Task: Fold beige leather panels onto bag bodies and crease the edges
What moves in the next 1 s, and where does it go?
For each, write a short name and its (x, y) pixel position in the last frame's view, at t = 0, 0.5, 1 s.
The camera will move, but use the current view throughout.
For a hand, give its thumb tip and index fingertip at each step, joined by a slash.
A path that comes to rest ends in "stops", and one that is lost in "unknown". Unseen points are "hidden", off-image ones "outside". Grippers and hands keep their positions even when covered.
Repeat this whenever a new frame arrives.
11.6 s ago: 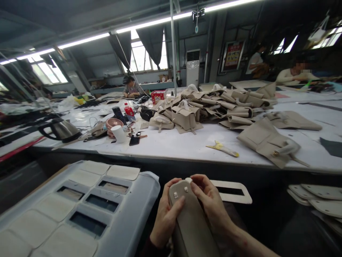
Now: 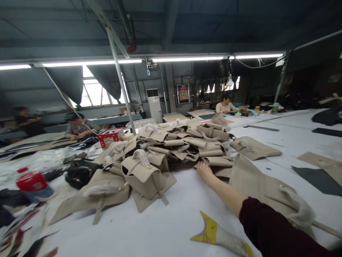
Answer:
beige leather bag body with wrapped handle: (214, 170) (211, 163) (194, 198)
right hand: (194, 173)/(194, 167) (205, 154)/(208, 153) (189, 157)/(182, 157)

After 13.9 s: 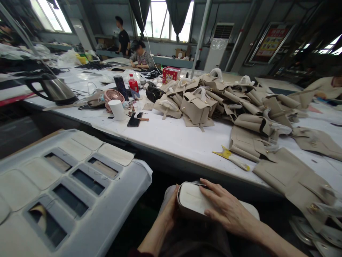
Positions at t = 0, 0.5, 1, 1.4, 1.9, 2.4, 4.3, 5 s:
beige leather bag body with wrapped handle: (206, 221) (205, 219) (207, 217) (209, 215) (211, 216) (215, 215) (210, 210) (213, 212)
right hand: (207, 211)/(199, 189) (204, 207)/(196, 189) (193, 206)/(190, 202) (189, 202)/(187, 197) (191, 202)/(188, 195) (192, 203)/(189, 196) (235, 198)/(229, 200) (247, 204)/(238, 210)

